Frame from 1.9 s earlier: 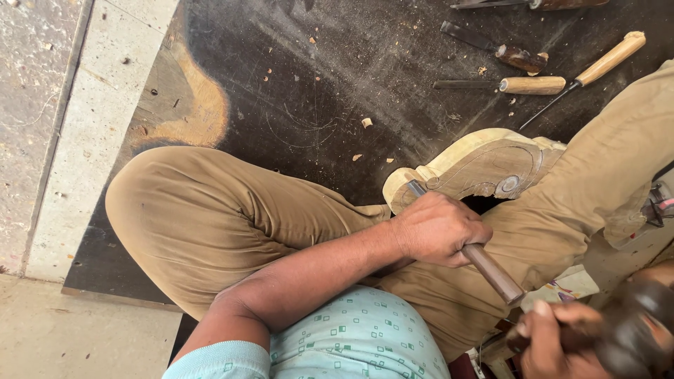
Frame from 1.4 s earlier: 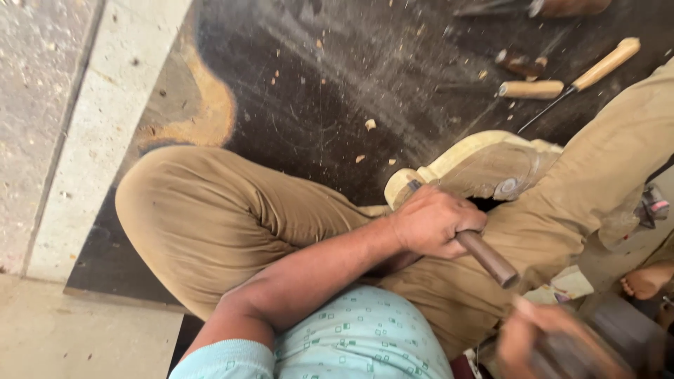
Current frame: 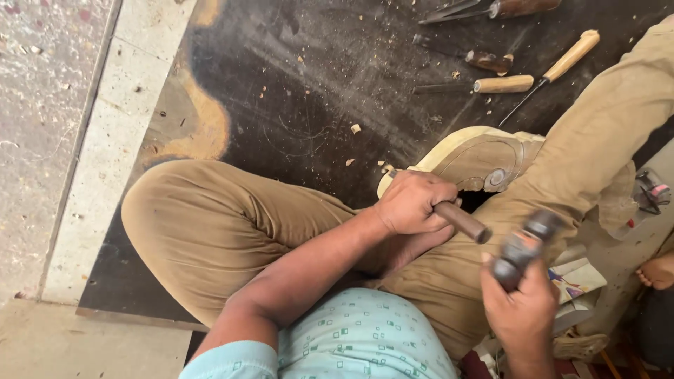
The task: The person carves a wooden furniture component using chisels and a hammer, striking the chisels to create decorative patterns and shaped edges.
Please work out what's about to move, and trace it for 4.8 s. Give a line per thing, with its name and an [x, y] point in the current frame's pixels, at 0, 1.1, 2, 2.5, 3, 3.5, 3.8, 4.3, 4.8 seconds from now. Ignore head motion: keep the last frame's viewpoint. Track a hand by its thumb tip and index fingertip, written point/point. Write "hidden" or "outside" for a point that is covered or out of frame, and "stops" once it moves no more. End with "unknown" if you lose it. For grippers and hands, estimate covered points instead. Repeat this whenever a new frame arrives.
ball-peen hammer: [521, 258] [598, 325] [524, 287] [502, 272] [491, 255] [490, 257] [475, 265] [475, 275] [474, 266]
wide gouge with dark brown handle: [442, 207] [454, 227] [399, 146] [347, 82] [361, 52] outside [347, 45] stops
left hand: [451, 213]/[449, 205] [465, 233]/[462, 225] [417, 146]/[401, 152] [337, 94]/[340, 59] [344, 64]/[349, 35] [385, 42]/[395, 5] [431, 55]/[434, 45] [431, 24]/[427, 20] [471, 91]/[462, 91]
right hand: [486, 261]/[507, 247] [538, 296]/[550, 311] [484, 281]/[507, 282] [478, 275]/[492, 274] [471, 262]/[480, 270] [475, 264]/[480, 277] [461, 273]/[467, 286] [460, 282]/[465, 292] [463, 273]/[465, 275]

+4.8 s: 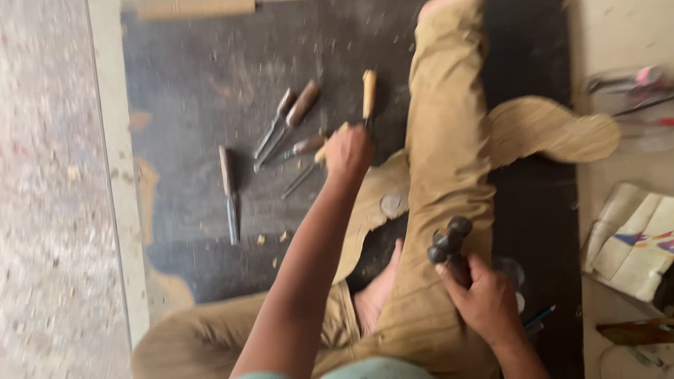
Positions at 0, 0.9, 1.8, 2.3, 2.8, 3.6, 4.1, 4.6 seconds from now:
ball-peen hammer: [454, 255] [443, 266] [445, 303] outside [400, 263] [398, 286] [441, 314] [417, 292]
narrow chisel with light wooden handle: [369, 114] [322, 248] [342, 249] [339, 257] [339, 273] [331, 242] [326, 226] [312, 215]
carved scroll-shaped wooden furniture piece: [398, 184] [398, 184] [398, 184] [398, 184] [398, 184] [385, 205] [379, 237] [310, 265]
left hand: [364, 141]/[362, 145] [321, 267]/[322, 257] [320, 255]/[339, 245] [320, 259]/[342, 248] [320, 266]/[339, 260] [312, 243]/[327, 233] [316, 236]/[321, 225] [310, 233]/[313, 227]
right hand: [440, 268]/[459, 268] [426, 283]/[442, 281] [419, 323]/[429, 313] [464, 323]/[472, 310] [387, 287]/[395, 269] [381, 307]/[392, 304] [414, 334]/[427, 329] [393, 315]/[406, 314]

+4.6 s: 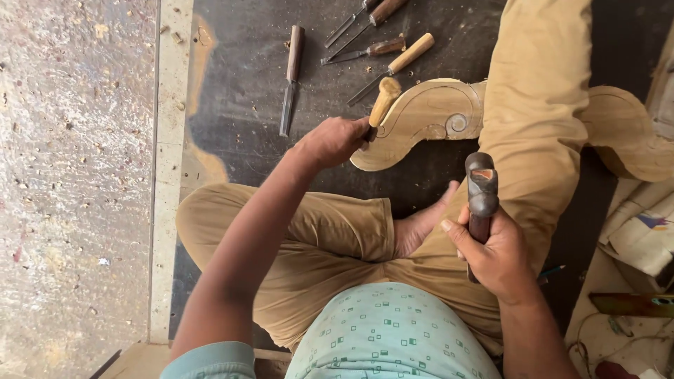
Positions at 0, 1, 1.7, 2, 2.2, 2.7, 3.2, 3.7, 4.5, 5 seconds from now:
ball-peen hammer: [480, 208] [481, 118] [475, 109] [562, 195] [404, 128] [456, 145] [609, 106] [601, 111] [374, 117] [364, 124]
narrow chisel with light wooden handle: [377, 116] [380, 156] [377, 143] [370, 139] [362, 147] [367, 136] [350, 125] [346, 130] hidden hidden
left hand: [364, 138]/[368, 133] [358, 152]/[378, 146] [360, 157]/[370, 149] [356, 153]/[364, 144] [353, 160]/[364, 148] [361, 152]/[363, 144] [359, 149]/[354, 139] [357, 148]/[350, 142] [368, 150]/[369, 144] [368, 147]/[367, 140]
right hand: [447, 226]/[461, 228] [456, 162]/[471, 143] [449, 153]/[463, 137] [445, 167]/[451, 171] [412, 161]/[426, 150] [422, 134]/[434, 154] [465, 133]/[483, 128] [470, 113]/[496, 121] [403, 138]/[408, 136] [381, 147]/[390, 128]

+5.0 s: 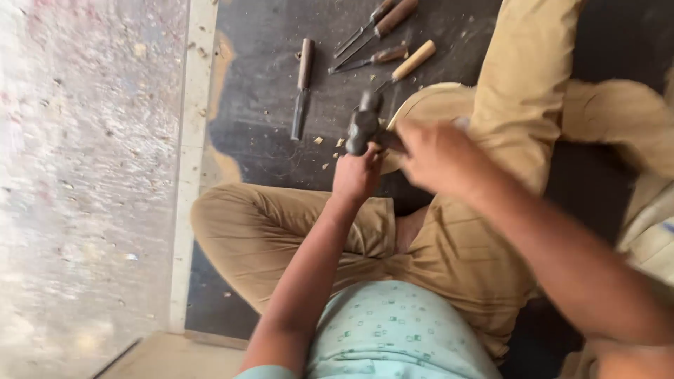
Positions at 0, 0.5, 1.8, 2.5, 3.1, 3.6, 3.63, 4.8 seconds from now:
ball-peen hammer: [374, 131] [343, 94] [353, 93] [338, 157] [316, 143] [334, 133] [325, 135] [346, 159]
narrow chisel with light wooden handle: hidden [349, 144] [353, 174] [342, 141] [343, 158] [344, 172] [342, 177] hidden
left hand: [379, 156]/[378, 149] [363, 151]/[362, 144] [370, 165]/[364, 164] [362, 152]/[358, 149] [374, 154]/[368, 150] [369, 156]/[365, 154] [372, 157]/[367, 155] [374, 153]/[367, 157]
right hand: [390, 152]/[398, 134] [375, 127]/[387, 109] [394, 161]/[415, 138] [359, 154]/[358, 141] [375, 184]/[395, 172] [384, 163]/[391, 132] [382, 167]/[389, 139] [382, 160]/[387, 149]

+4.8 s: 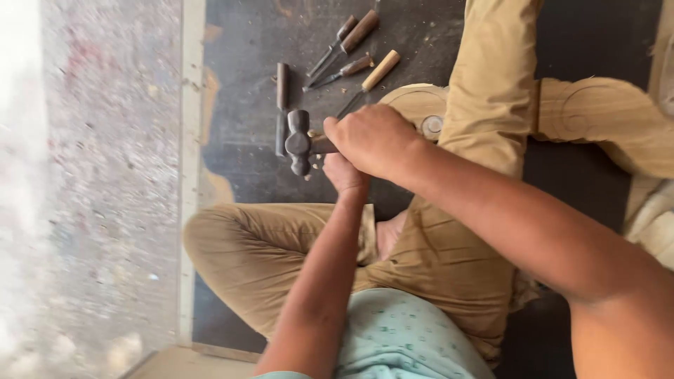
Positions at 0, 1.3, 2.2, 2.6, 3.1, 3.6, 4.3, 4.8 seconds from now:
ball-peen hammer: [310, 144] [358, 114] [379, 130] [405, 125] [405, 118] [322, 124] [337, 108] [338, 114]
narrow chisel with light wooden handle: hidden [290, 117] [304, 90] stops
flat chisel with light wooden handle: [366, 86] [366, 86] [325, 43] [294, 128] [301, 133] [334, 128] hidden hidden
left hand: [358, 143]/[354, 148] [305, 144]/[300, 137] [318, 85]/[311, 86] [323, 122]/[321, 120] [324, 128]/[322, 127] [331, 140]/[329, 133] [336, 132]/[336, 131] [332, 134]/[330, 124]
right hand: [343, 141]/[345, 130] [348, 162]/[349, 143] [377, 162]/[390, 132] [386, 148]/[396, 143] [390, 148]/[397, 141] [354, 128]/[357, 118] [372, 126]/[377, 109] [363, 124]/[363, 104]

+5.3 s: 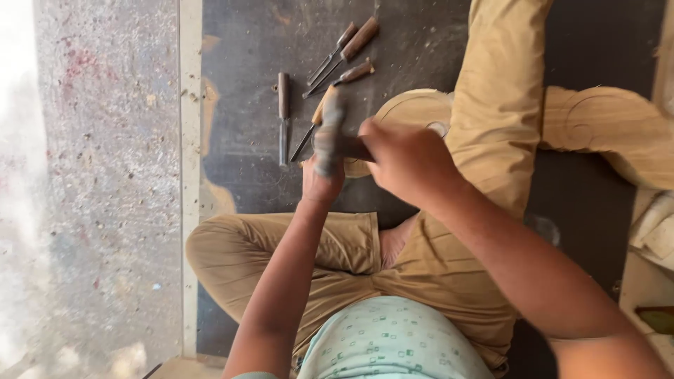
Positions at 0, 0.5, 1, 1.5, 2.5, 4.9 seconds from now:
ball-peen hammer: [341, 143] [359, 129] [334, 138] [326, 149] [357, 160] hidden
flat chisel with light wooden handle: hidden [307, 137] hidden hidden [321, 147] hidden
left hand: [338, 159]/[342, 145] [334, 150]/[335, 142] [340, 153]/[338, 148] [338, 157]/[340, 150] [351, 162]/[357, 155] [376, 94]/[368, 59]
right hand: [362, 157]/[359, 139] [370, 165]/[377, 149] [358, 162]/[358, 142] [360, 169]/[363, 147] [359, 166]/[373, 161] unknown

